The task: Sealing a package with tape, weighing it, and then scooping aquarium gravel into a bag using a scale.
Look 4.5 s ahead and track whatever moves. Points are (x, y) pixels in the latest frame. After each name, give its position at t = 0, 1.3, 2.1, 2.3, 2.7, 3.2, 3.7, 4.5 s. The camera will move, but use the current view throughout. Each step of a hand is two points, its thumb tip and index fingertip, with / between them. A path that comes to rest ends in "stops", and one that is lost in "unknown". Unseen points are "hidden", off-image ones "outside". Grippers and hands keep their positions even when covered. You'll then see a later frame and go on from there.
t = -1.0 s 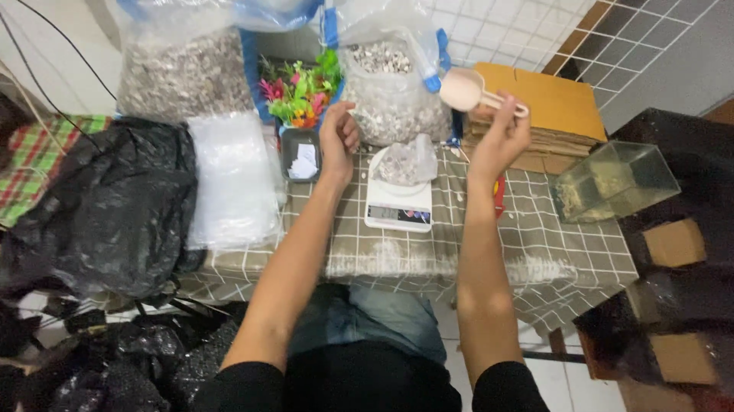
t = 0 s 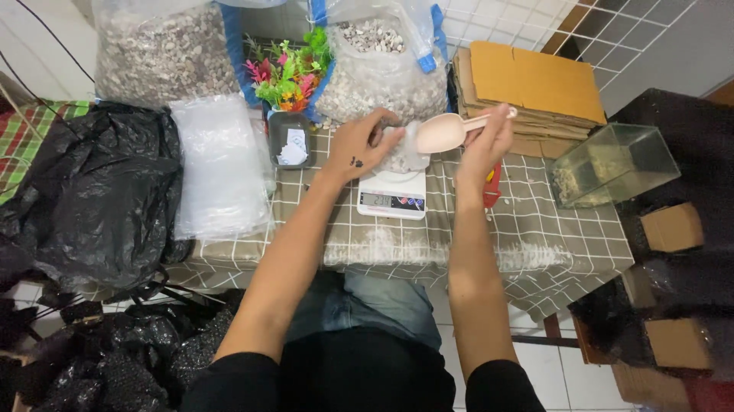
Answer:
pale pink plastic scoop: (454, 129) (447, 128) (445, 131) (443, 132) (437, 134) (447, 128) (455, 127) (464, 96)
left hand: (400, 132)/(396, 125) (393, 145)/(400, 133) (396, 142)/(396, 137) (398, 138)/(398, 136) (410, 172)/(398, 141) (403, 164)/(396, 133) (406, 142)/(418, 125) (394, 129)/(379, 134)
right hand: (506, 109)/(476, 114) (479, 108)/(462, 120) (480, 107)/(456, 117) (476, 110)/(454, 117) (466, 111)/(446, 118) (476, 109)/(462, 113) (491, 109)/(477, 115) (508, 90)/(499, 101)

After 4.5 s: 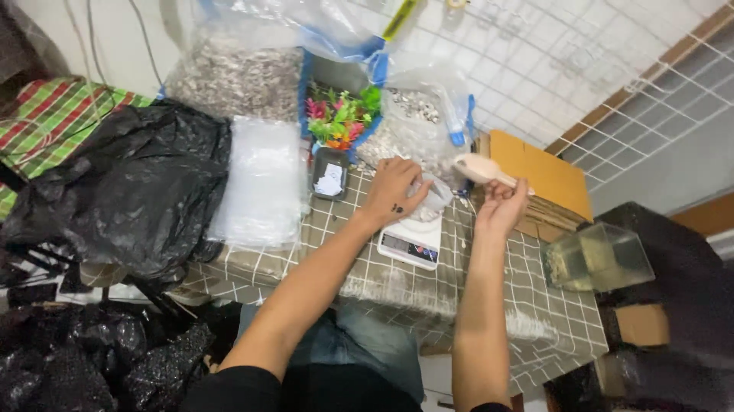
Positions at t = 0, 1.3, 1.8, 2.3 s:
pale pink plastic scoop: (486, 172) (463, 198) (482, 207) (470, 208)
left hand: (430, 186)/(416, 186) (429, 179)/(427, 173) (430, 177)/(432, 171) (423, 205)/(426, 189)
right hand: (525, 176)/(515, 183) (514, 203)/(480, 195) (517, 200)/(493, 206) (505, 197)/(478, 206)

